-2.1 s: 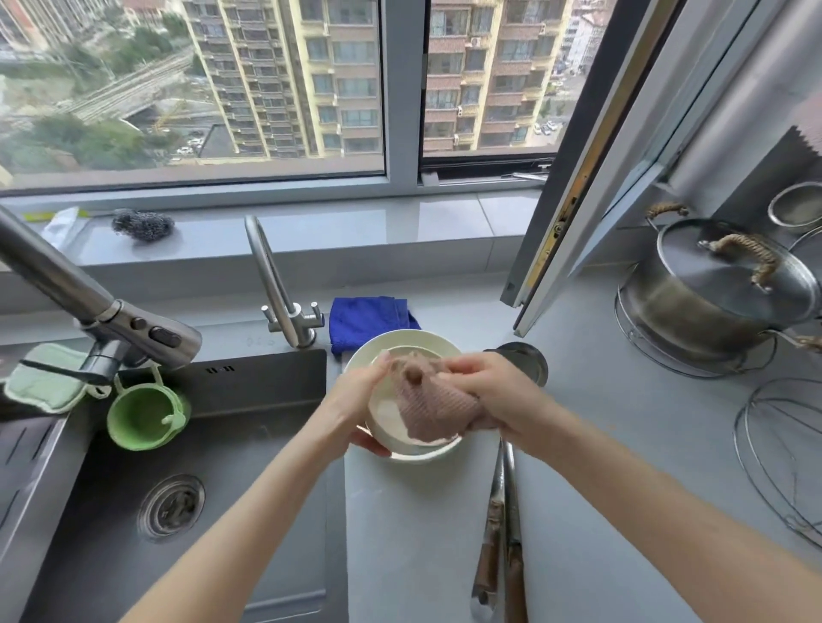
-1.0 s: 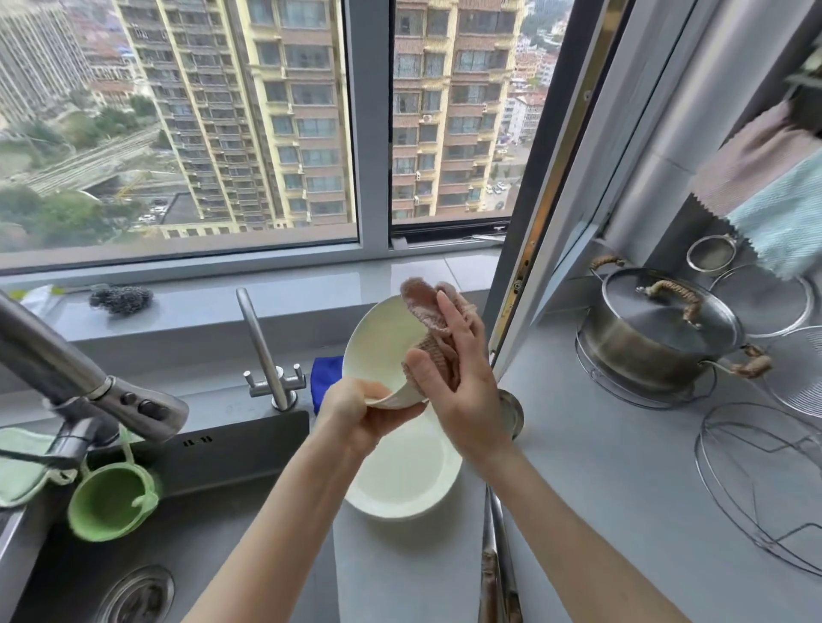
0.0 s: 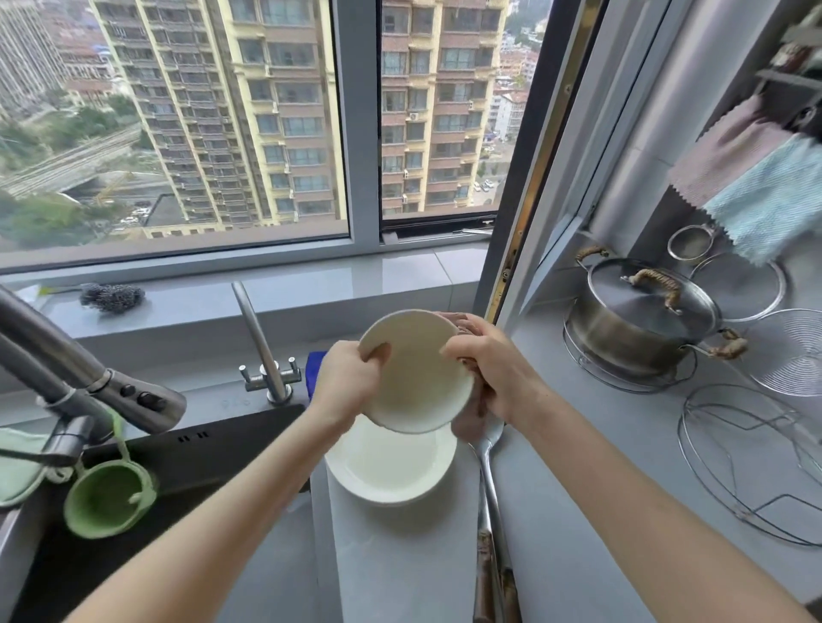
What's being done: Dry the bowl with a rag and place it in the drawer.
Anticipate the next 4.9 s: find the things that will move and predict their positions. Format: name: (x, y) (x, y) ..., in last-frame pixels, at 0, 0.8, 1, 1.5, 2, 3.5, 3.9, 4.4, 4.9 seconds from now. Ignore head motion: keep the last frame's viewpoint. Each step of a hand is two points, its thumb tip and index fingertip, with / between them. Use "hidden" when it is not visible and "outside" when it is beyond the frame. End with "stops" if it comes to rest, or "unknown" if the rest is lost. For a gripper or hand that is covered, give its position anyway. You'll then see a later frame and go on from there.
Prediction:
small cream bowl: (416, 371) (422, 390) (459, 389) (653, 556) outside hidden hidden hidden hidden
dusty pink textured rag: (473, 409) (460, 459) (469, 472) outside hidden hidden hidden hidden hidden
left hand: (383, 342)/(384, 370) (380, 372)/(388, 395) (427, 423)/(444, 414) (653, 541)/(678, 551) outside unknown
right hand: (440, 359)/(422, 322) (443, 384)/(429, 339) (475, 422)/(493, 388) (729, 584)/(715, 565) unknown

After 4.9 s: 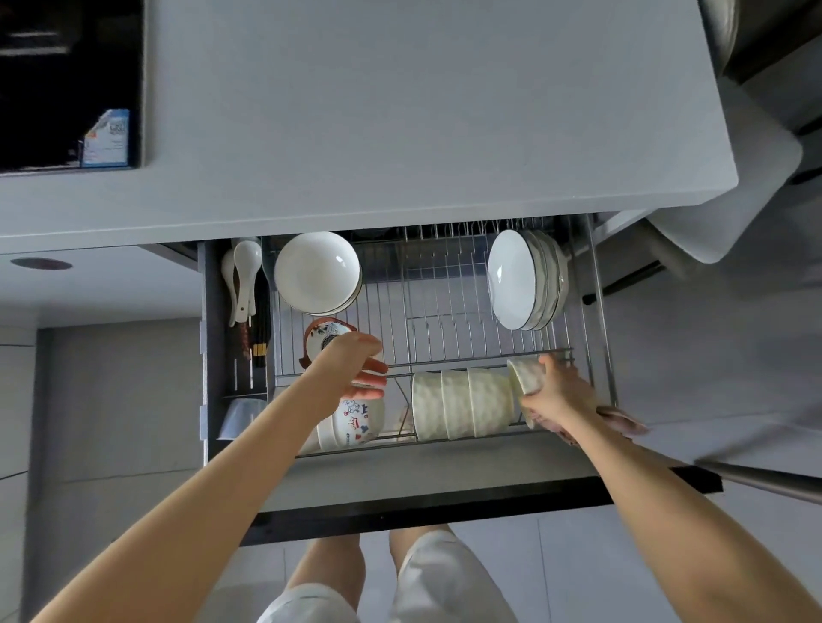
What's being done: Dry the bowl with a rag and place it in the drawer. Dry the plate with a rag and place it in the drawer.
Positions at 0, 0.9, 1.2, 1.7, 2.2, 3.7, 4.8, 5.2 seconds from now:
small cream bowl: (528, 389) (514, 410) (514, 410) hidden hidden hidden hidden hidden
dusty pink textured rag: (604, 421) (495, 364) (310, 359) outside outside outside hidden outside
left hand: (379, 347)/(385, 352) (360, 367)/(364, 369) (252, 368)/(279, 383) outside unknown
right hand: (521, 396)/(539, 361) (465, 353)/(492, 336) (279, 319)/(295, 313) outside outside outside unknown

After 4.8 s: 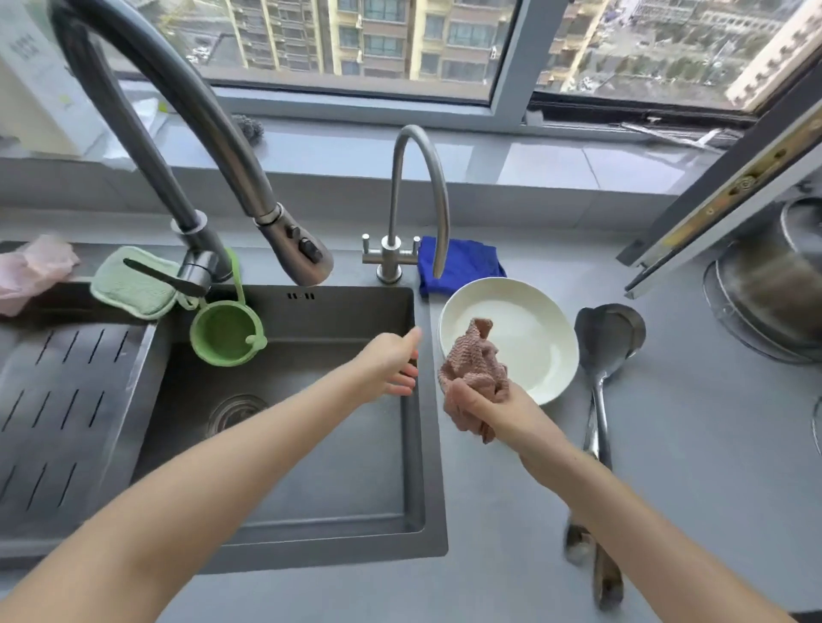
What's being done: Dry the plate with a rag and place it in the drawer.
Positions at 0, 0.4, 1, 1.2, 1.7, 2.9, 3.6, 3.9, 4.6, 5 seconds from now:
dusty pink textured rag: (473, 372) (600, 354) (654, 347) (659, 344) (568, 295) (594, 320) (507, 409) (616, 279) (813, 443) outside
cream plate: (511, 339) (503, 339) (514, 340) (524, 340) (565, 312) (539, 357) (522, 357) (539, 398) (550, 385) (601, 390)
left hand: (419, 325)/(420, 355) (452, 347)/(435, 352) (463, 348)/(475, 340) (485, 328)/(478, 319) (544, 252)/(535, 267) (523, 264)/(521, 286) (496, 264)/(506, 272) (515, 296)/(529, 314) (446, 384)/(459, 369) (528, 450)/(504, 410)
right hand: (442, 381)/(462, 405) (569, 373)/(575, 353) (642, 355)/(641, 328) (644, 352)/(647, 321) (554, 319)/(534, 282) (680, 280)/(655, 255) (552, 456)/(515, 408) (593, 297)/(574, 248) (761, 403)/(737, 345) (790, 526)/outside

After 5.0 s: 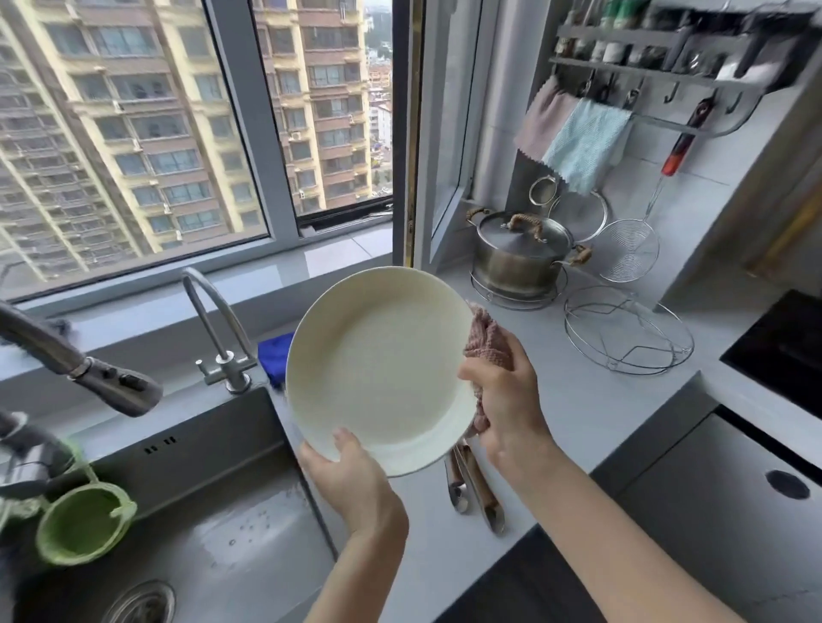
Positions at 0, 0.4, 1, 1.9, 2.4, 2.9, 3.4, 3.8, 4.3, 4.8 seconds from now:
dusty pink textured rag: (487, 353) (621, 335) (759, 483) hidden hidden hidden hidden hidden hidden hidden
cream plate: (383, 370) (658, 444) outside hidden hidden hidden hidden hidden hidden hidden
left hand: (344, 428)/(324, 415) (496, 344)/(508, 353) (604, 532)/(555, 505) outside unknown
right hand: (457, 373)/(463, 330) (613, 374)/(574, 334) (718, 512)/(726, 481) unknown

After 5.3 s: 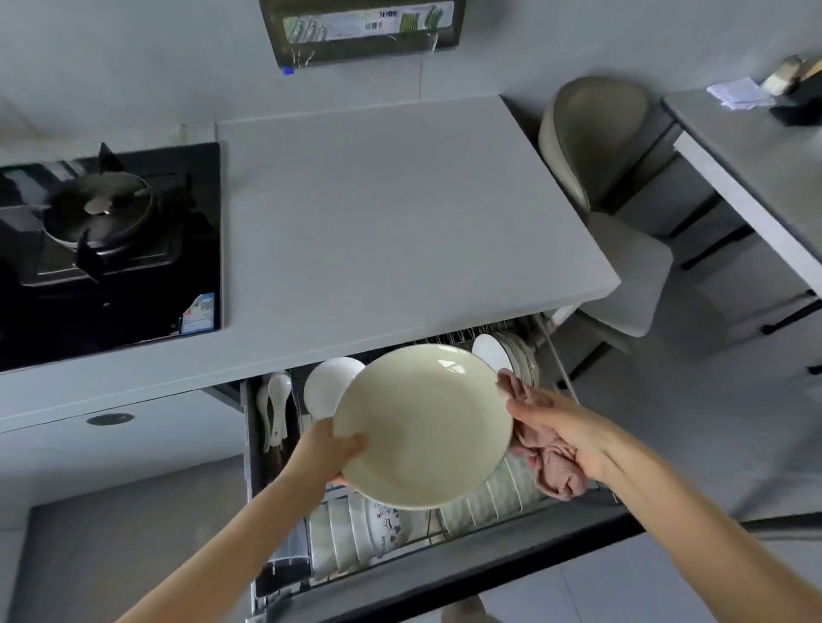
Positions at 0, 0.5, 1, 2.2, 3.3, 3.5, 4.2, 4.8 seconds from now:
dusty pink textured rag: (543, 443) (542, 386) (500, 344) (504, 354) (184, 564) outside hidden hidden
cream plate: (423, 425) (488, 396) (487, 377) (475, 374) (428, 450) hidden hidden hidden
left hand: (364, 440)/(361, 430) (418, 435)/(421, 434) (397, 418)/(401, 417) (450, 425)/(454, 422) (108, 596)/(93, 587) outside unknown
right hand: (492, 412)/(484, 398) (521, 387)/(525, 372) (504, 366)/(515, 346) (492, 370)/(506, 346) (171, 564)/(158, 518) outside unknown

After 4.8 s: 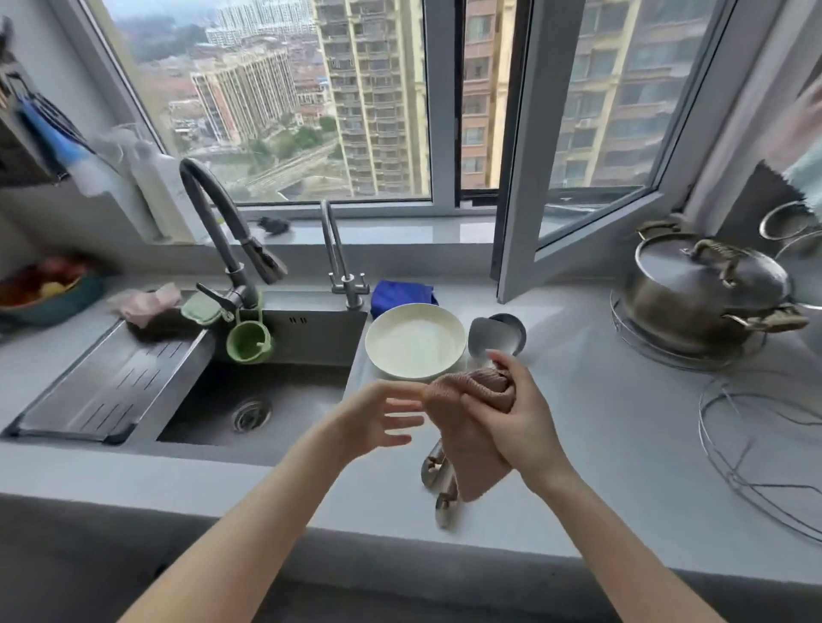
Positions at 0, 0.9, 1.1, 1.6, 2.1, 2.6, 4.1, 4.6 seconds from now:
dusty pink textured rag: (470, 424) (445, 316) (411, 311) (316, 319) (229, 325) (230, 355) (291, 298) (318, 277)
cream plate: (415, 340) (389, 340) (337, 332) (242, 354) (240, 349) (231, 335) (276, 352) (297, 331)
left hand: (427, 392)/(431, 392) (357, 371)/(364, 359) (297, 353)/(307, 343) (207, 338)/(214, 340) (205, 309)/(212, 326) (199, 301)/(191, 323) (247, 295)/(259, 308) (254, 260)/(269, 278)
right hand: (456, 396)/(479, 351) (427, 304)/(452, 271) (396, 296)/(418, 264) (300, 310)/(319, 281) (213, 334)/(207, 306) (219, 374)/(222, 366) (278, 294)/(261, 276) (290, 265)/(285, 238)

